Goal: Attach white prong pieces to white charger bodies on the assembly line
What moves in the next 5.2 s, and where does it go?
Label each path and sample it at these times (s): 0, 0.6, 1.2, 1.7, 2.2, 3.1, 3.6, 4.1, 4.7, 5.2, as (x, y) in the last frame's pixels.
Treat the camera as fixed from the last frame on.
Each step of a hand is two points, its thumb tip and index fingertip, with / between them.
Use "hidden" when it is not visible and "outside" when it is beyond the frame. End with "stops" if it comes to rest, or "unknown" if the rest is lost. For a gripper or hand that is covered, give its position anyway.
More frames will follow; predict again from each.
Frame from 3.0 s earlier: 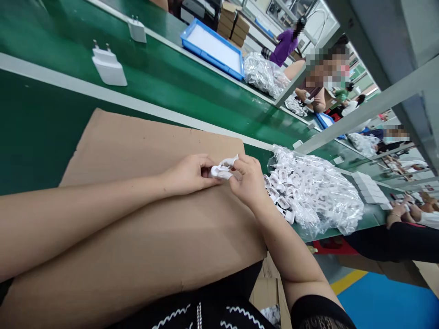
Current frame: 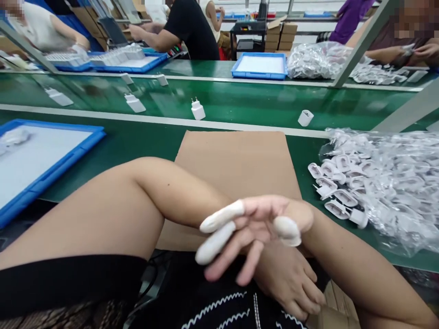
white charger body: (305, 118) (305, 118) (305, 118) (305, 118) (289, 130) (259, 151) (248, 140) (244, 141) (236, 146) (232, 148)
white prong piece: hidden hidden hidden hidden hidden (285, 145) (269, 149) (267, 145) (247, 147) (242, 149)
left hand: (287, 305)/(297, 303) (289, 304)/(302, 305) (316, 295)/(337, 306) (301, 316)/(314, 315) (269, 129)/(269, 114) (263, 167)/(257, 157) (255, 163)/(254, 160) (256, 164)/(256, 162) (256, 167)/(255, 165) (256, 166)/(253, 166)
right hand: (263, 206)/(213, 201) (263, 156)/(256, 154) (281, 141)/(264, 131) (279, 158)/(282, 143) (312, 158)/(308, 153) (276, 161)/(273, 153) (265, 169)/(266, 152) (278, 159)/(269, 149) (266, 157)/(253, 149) (266, 157)/(252, 154)

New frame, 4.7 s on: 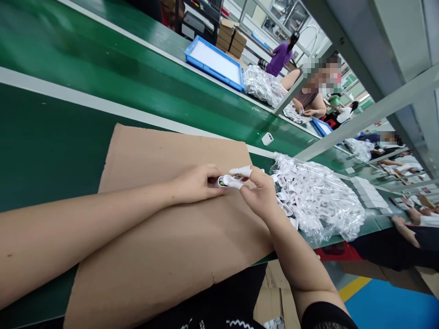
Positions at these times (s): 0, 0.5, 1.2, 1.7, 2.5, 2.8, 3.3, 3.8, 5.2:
white charger body: (224, 182) (215, 181) (220, 183) (221, 187) (215, 119) stops
white prong piece: (232, 179) (223, 178) (225, 179) (225, 183) (222, 111) stops
white charger body: (267, 139) (267, 139) (267, 139) (267, 139) (267, 139) (267, 139) (254, 177) (245, 186) (225, 137)
white prong piece: hidden hidden hidden hidden (277, 172) (275, 172) (284, 182) (250, 183) (226, 128)
left hand: (228, 190)/(223, 185) (228, 190)/(222, 187) (228, 190)/(222, 187) (228, 191)/(221, 187) (204, 113)/(181, 99) (227, 127)/(212, 112) (232, 172)/(233, 165) (235, 188)/(234, 182) (223, 140)/(213, 132)
right hand: (240, 181)/(229, 174) (239, 181)/(225, 177) (238, 183)/(224, 180) (236, 184)/(223, 177) (262, 171)/(261, 163) (255, 164)/(256, 156) (257, 169)/(255, 160) (240, 177)/(237, 175) (268, 186)/(265, 175)

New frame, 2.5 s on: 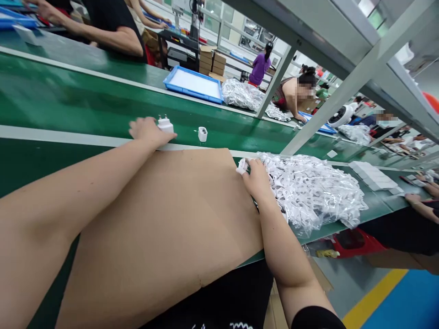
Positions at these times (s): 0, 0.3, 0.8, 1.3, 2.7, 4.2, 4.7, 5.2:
white charger body: (166, 130) (145, 130) (145, 130) (145, 130) (145, 130) (145, 130) (145, 130) hidden
white prong piece: (164, 122) (140, 121) (140, 121) (140, 121) (140, 121) (140, 121) (140, 121) hidden
white charger body: (202, 133) (202, 133) (209, 173) (199, 182) (194, 144) (107, 106) stops
white prong piece: (243, 166) (226, 165) (224, 170) (194, 177) (194, 137) (99, 93) stops
left hand: (180, 128)/(157, 121) (205, 137)/(189, 127) (209, 176)/(212, 170) (212, 190)/(214, 185) (199, 148)/(191, 144) (212, 183)/(218, 176) (214, 188)/(216, 183) (209, 191)/(216, 189)
right hand: (243, 171)/(241, 163) (227, 164)/(231, 157) (226, 168)/(226, 161) (214, 179)/(210, 177) (251, 183)/(247, 174) (226, 179)/(228, 168) (222, 183)/(218, 170) (222, 180)/(216, 175)

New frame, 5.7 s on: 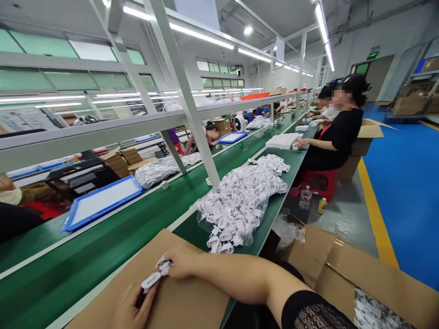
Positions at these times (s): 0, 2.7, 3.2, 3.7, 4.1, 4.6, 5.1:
white charger body: (209, 181) (209, 181) (209, 181) (209, 181) (209, 181) (134, 235) (134, 294)
white prong piece: (165, 267) hidden hidden (164, 257) (156, 258) (155, 260) (144, 265)
white prong piece: (150, 281) hidden hidden hidden (167, 280) stops

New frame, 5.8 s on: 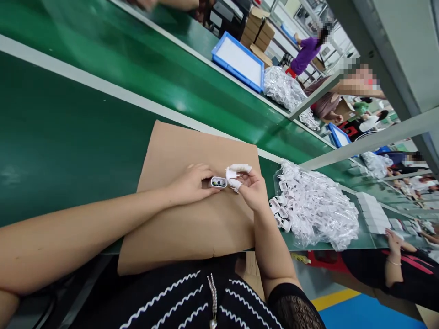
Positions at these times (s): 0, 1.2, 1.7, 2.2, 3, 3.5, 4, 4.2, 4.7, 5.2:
white charger body: (219, 183) (222, 195) (222, 104) hidden hidden hidden hidden hidden hidden hidden
white prong piece: (231, 175) (234, 209) (221, 96) hidden hidden hidden hidden hidden hidden hidden
white prong piece: hidden hidden (235, 180) (239, 171) (235, 168) (235, 170) (235, 169) (236, 168) (235, 168) (234, 172)
left hand: (222, 190)/(221, 181) (223, 190)/(222, 184) (209, 114)/(203, 106) (221, 130)/(216, 131) (232, 173)/(234, 169) (232, 173)/(229, 175) (231, 171)/(229, 168) (231, 171)/(229, 168) (233, 172)/(230, 174) (233, 173)/(230, 172)
right hand: (228, 180)/(231, 171) (224, 182)/(233, 158) (239, 186)/(233, 177) (240, 174)/(235, 166) (241, 168)/(237, 165) (236, 171)/(237, 165) stops

